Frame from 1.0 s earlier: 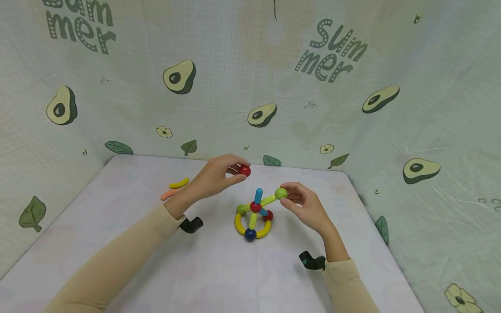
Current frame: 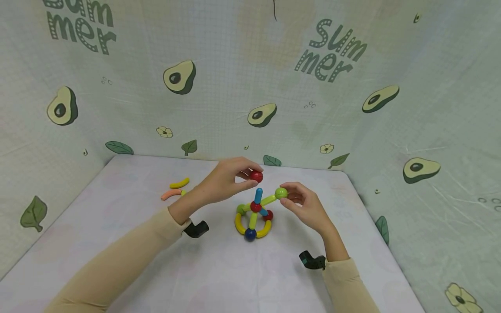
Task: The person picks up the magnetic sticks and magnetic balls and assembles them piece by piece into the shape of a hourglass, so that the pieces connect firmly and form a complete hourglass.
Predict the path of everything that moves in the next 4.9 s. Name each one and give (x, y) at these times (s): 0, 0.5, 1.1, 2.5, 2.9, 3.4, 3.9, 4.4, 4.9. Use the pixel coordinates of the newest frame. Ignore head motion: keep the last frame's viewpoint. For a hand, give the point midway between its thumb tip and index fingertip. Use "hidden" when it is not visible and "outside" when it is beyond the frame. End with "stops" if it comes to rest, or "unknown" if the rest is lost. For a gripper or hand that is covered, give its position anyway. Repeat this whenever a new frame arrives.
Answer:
red magnetic ball: (257, 177) (261, 183) stops
left hand: (260, 179) (265, 187) (266, 190) (265, 188) (261, 184) (231, 179) (200, 192) (186, 216) (182, 229)

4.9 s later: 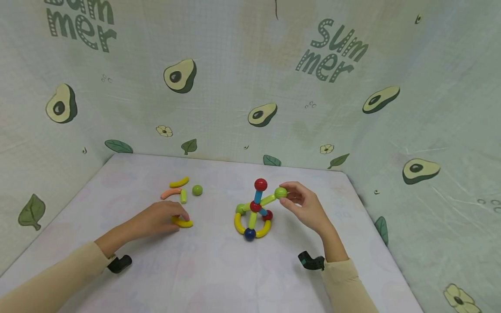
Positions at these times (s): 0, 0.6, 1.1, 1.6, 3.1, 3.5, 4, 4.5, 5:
red magnetic ball: (261, 184) (261, 184) (261, 184) (261, 184) (261, 184) (256, 183) (250, 184) (243, 185) (243, 185)
yellow curved magnetic stick: (182, 223) (186, 220) (193, 207) (216, 183) (264, 164) (260, 164) (258, 167) (256, 172) (257, 175)
green magnetic ball: (280, 193) (281, 193) (281, 193) (280, 192) (279, 193) (279, 192) (276, 189) (273, 186) (272, 184)
left hand: (181, 228) (186, 224) (192, 210) (217, 185) (266, 164) (263, 164) (261, 166) (259, 171) (260, 174)
right hand: (282, 196) (282, 196) (281, 195) (281, 195) (281, 195) (279, 194) (277, 191) (274, 188) (273, 186)

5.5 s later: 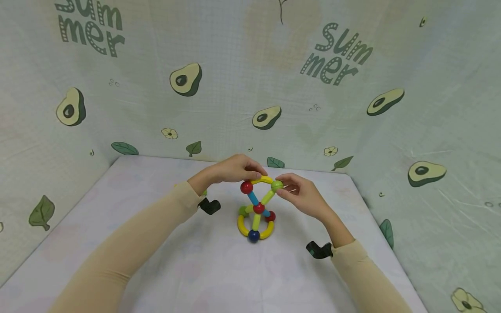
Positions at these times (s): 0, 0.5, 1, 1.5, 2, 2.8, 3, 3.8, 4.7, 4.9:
red magnetic ball: (247, 187) (247, 187) (248, 186) (248, 183) (250, 181) (254, 180) stops
yellow curved magnetic stick: (262, 178) (263, 178) (264, 180) (263, 179) (267, 179) (270, 179) (271, 180) stops
green magnetic ball: (276, 186) (277, 186) (278, 187) (278, 188) (280, 189) (282, 193) stops
left hand: (265, 178) (265, 180) (260, 185) (256, 186) (258, 184) (257, 183) (249, 182) (192, 191) (183, 198) (185, 200)

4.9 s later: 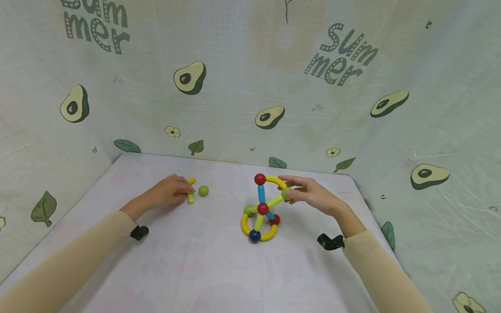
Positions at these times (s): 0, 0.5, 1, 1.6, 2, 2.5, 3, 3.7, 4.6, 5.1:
light green straight magnetic stick: (190, 197) (191, 200) (192, 203) (213, 193) (239, 194) (255, 196) (264, 198) stops
left hand: (188, 199) (189, 203) (190, 207) (213, 198) (240, 198) (257, 199) (265, 201) (266, 201) (229, 186) (211, 189)

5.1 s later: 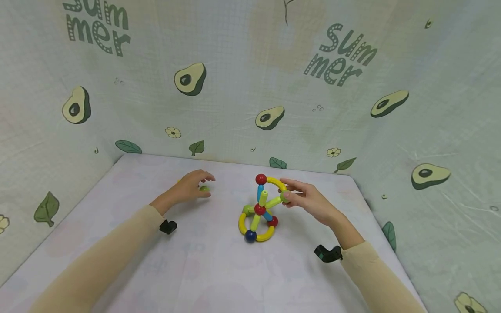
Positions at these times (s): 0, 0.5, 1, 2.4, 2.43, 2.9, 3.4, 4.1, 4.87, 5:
green magnetic ball: (204, 190) (204, 190) (214, 186) (266, 186) stops
left hand: (212, 189) (206, 194) (216, 190) (269, 188) (269, 189) (269, 190) (264, 188) (204, 179) (183, 190) (183, 192)

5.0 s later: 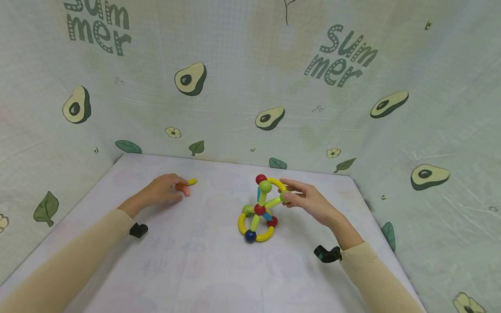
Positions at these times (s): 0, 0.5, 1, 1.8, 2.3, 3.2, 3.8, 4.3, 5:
green magnetic ball: (265, 186) (265, 186) (265, 186) (265, 186) (265, 186) (265, 186) (258, 188) (251, 193) (247, 195)
pink curved magnetic stick: (185, 190) (184, 191) (186, 194) (210, 186) (236, 175) (256, 169) (252, 170) (248, 175) (248, 180)
left hand: (182, 192) (182, 196) (186, 196) (214, 186) (239, 174) (258, 167) (255, 168) (253, 172) (253, 178)

